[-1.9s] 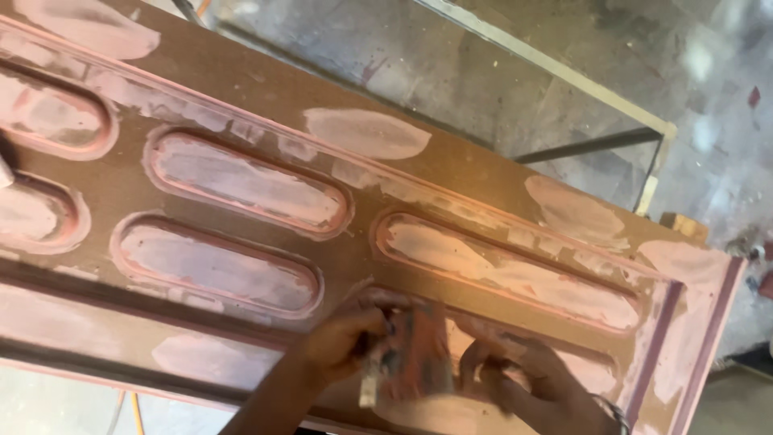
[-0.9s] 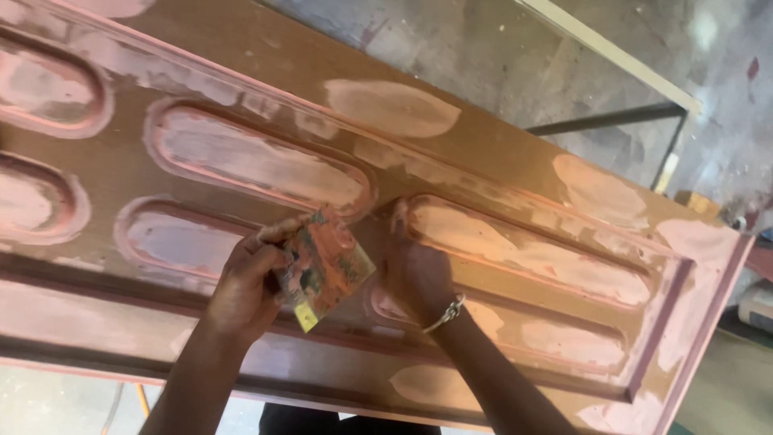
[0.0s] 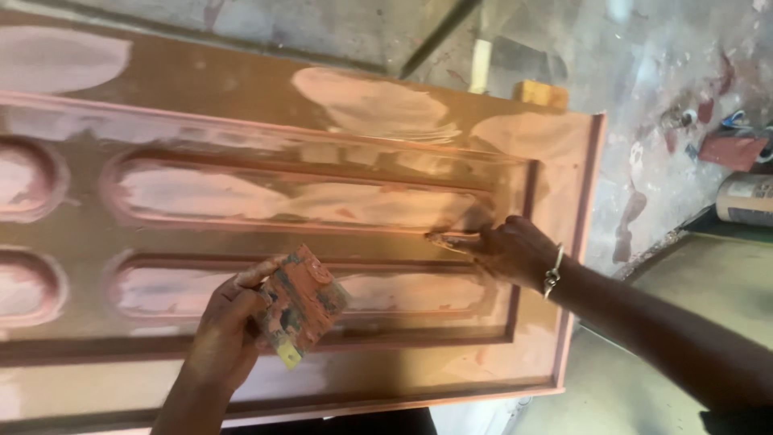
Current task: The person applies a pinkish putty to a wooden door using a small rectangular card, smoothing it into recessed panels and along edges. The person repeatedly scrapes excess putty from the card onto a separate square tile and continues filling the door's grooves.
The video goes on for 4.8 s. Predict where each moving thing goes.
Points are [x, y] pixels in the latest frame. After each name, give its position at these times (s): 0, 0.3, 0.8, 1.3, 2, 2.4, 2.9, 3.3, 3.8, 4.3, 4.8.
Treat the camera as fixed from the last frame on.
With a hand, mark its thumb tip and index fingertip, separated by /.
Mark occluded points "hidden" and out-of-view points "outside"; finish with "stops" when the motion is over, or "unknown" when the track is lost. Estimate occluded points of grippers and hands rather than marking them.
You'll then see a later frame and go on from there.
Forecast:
putty-smeared rectangular scraper card: [302, 302] [364, 310] [413, 335] [255, 338] [253, 320] [328, 323] [375, 323] [379, 339] [350, 309] [354, 336] [308, 298]
left hand: [265, 300]/[281, 267] [334, 296]/[349, 269] [397, 313]/[416, 289] [223, 329]/[245, 290] [225, 305]/[248, 268] [301, 304]/[317, 278] [354, 302]/[368, 288] [368, 305]/[393, 293] [333, 287]/[352, 269] [348, 293]/[370, 285] [290, 270]/[311, 258]
right hand: [481, 261]/[447, 237] [548, 244]/[518, 226] [532, 366]/[514, 349] [323, 246]/[269, 214] [355, 186]/[301, 178] [514, 206]/[484, 187] [484, 278]/[482, 245] [477, 377]/[451, 339] [468, 240]/[454, 220] [430, 362]/[416, 318] [450, 226]/[481, 218]

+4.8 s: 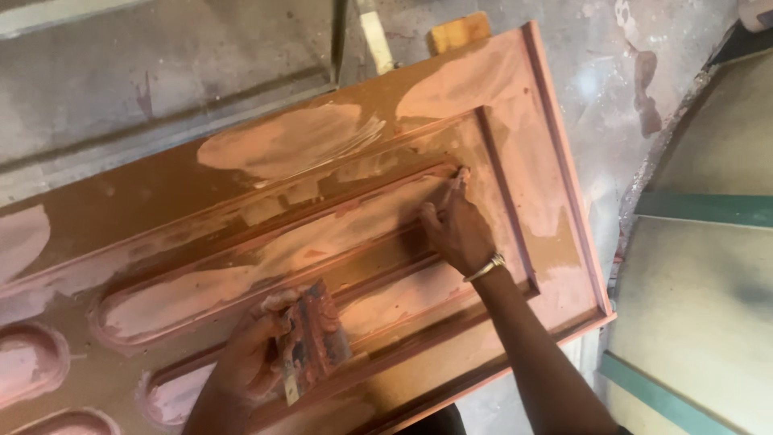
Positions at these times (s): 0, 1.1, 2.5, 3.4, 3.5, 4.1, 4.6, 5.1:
putty-smeared rectangular scraper card: [312, 340] [317, 355] outside outside outside outside outside outside
left hand: [285, 321]/[301, 302] [271, 328]/[288, 308] outside outside outside outside outside outside
right hand: [426, 212]/[455, 190] [381, 247]/[372, 193] outside outside outside outside outside outside

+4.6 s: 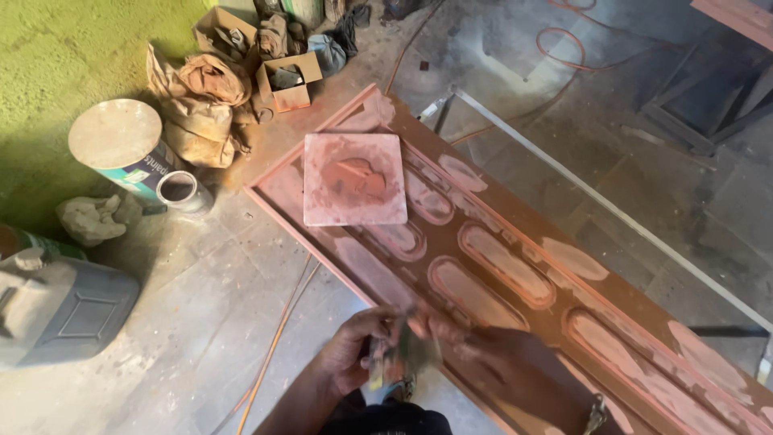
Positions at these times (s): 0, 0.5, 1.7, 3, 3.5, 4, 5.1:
putty-smeared rectangular scraper card: [402, 350] [356, 207] [327, 146] [318, 153] [305, 244] [392, 278] outside
square putty tile: [354, 179] [354, 179] [319, 152] [358, 110] stops
paneled wooden door: [507, 302] [507, 302] [507, 302] [423, 216] [447, 220] [455, 290] [455, 290]
left hand: [391, 329]/[393, 335] [334, 213]/[349, 193] [285, 162]/[281, 157] [310, 106]/[306, 135] [350, 67]/[331, 92] [381, 41]/[390, 34] outside
right hand: [469, 360]/[441, 324] [385, 238]/[387, 202] [316, 151]/[318, 144] [307, 151]/[319, 153] [317, 235]/[331, 239] [394, 286]/[408, 274] outside

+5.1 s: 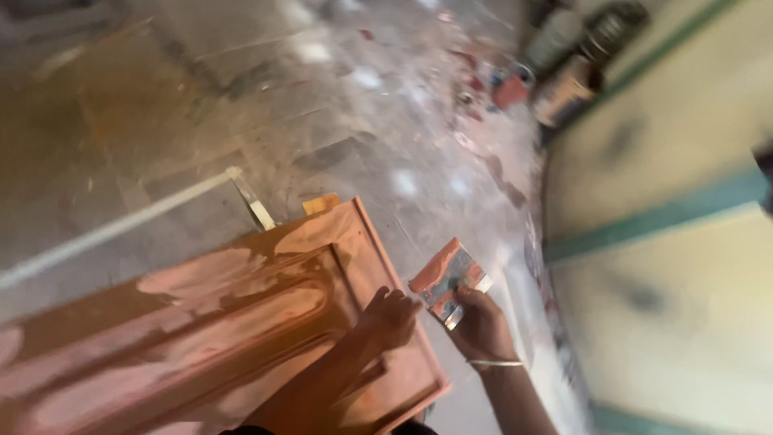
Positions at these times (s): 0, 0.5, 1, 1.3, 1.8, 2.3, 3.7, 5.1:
putty-smeared rectangular scraper card: [449, 282] [483, 152] [464, 63] [424, 9] outside outside [92, 168] [115, 154]
paneled wooden door: [230, 344] [219, 320] [203, 313] [192, 288] [186, 254] [186, 228] stops
left hand: [412, 318]/[414, 305] [408, 252]/[392, 244] [426, 232]/[416, 229] [424, 182]/[414, 183] [398, 112]/[392, 115] [275, 40]/[270, 44] [112, 207]/[107, 228] [137, 190]/[130, 208]
right hand: [463, 288]/[451, 276] [498, 149]/[476, 146] [477, 60]/[463, 61] [437, 6]/[426, 5] outside outside [69, 162]/[86, 176] [110, 146]/[115, 147]

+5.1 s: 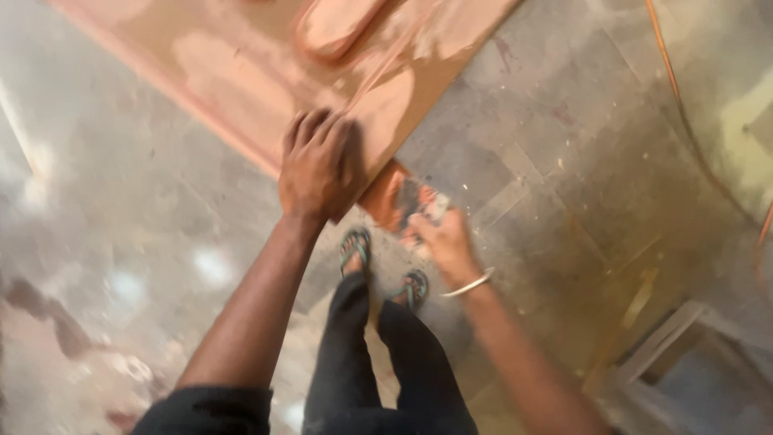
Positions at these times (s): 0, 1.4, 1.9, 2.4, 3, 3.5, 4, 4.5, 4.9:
putty-smeared rectangular scraper card: [405, 205] [389, 282] [379, 303] [389, 310] [464, 289] [641, 223] outside outside outside
left hand: [348, 148]/[349, 119] [340, 245]/[359, 206] [331, 240]/[358, 208] [335, 240]/[360, 206] [341, 245]/[361, 205] [513, 139]/[525, 104] outside outside outside
right hand: [413, 215]/[407, 215] [387, 279]/[386, 295] [382, 301]/[379, 316] [392, 311]/[386, 322] [477, 297]/[464, 282] [662, 231]/[638, 211] outside outside outside

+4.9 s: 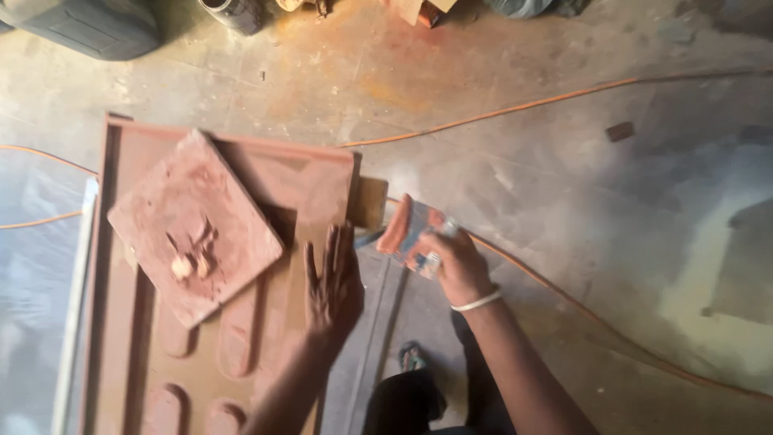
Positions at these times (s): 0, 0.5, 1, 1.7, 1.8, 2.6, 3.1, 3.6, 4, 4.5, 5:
putty-smeared rectangular scraper card: [415, 236] [394, 208] [395, 236] [397, 216] [403, 206] [396, 210] [446, 209] [468, 224] [413, 244] [399, 220] [385, 226]
left hand: [358, 272]/[358, 236] [352, 284]/[343, 259] [359, 275]/[357, 249] [358, 277]/[356, 250] [358, 280]/[355, 252] [354, 278]/[350, 250] [396, 235]/[393, 204] [390, 226]/[399, 168] [356, 279]/[361, 247] [355, 293]/[331, 259] [341, 297]/[324, 267]
right hand: [428, 235]/[415, 228] [386, 224]/[399, 196] [397, 236]/[404, 253] [397, 211]/[410, 235] [410, 212]/[406, 213] [399, 208]/[406, 222] [452, 207]/[446, 207] [477, 222]/[470, 211] [414, 250]/[406, 259] [402, 232]/[395, 234] [393, 245]/[382, 216]

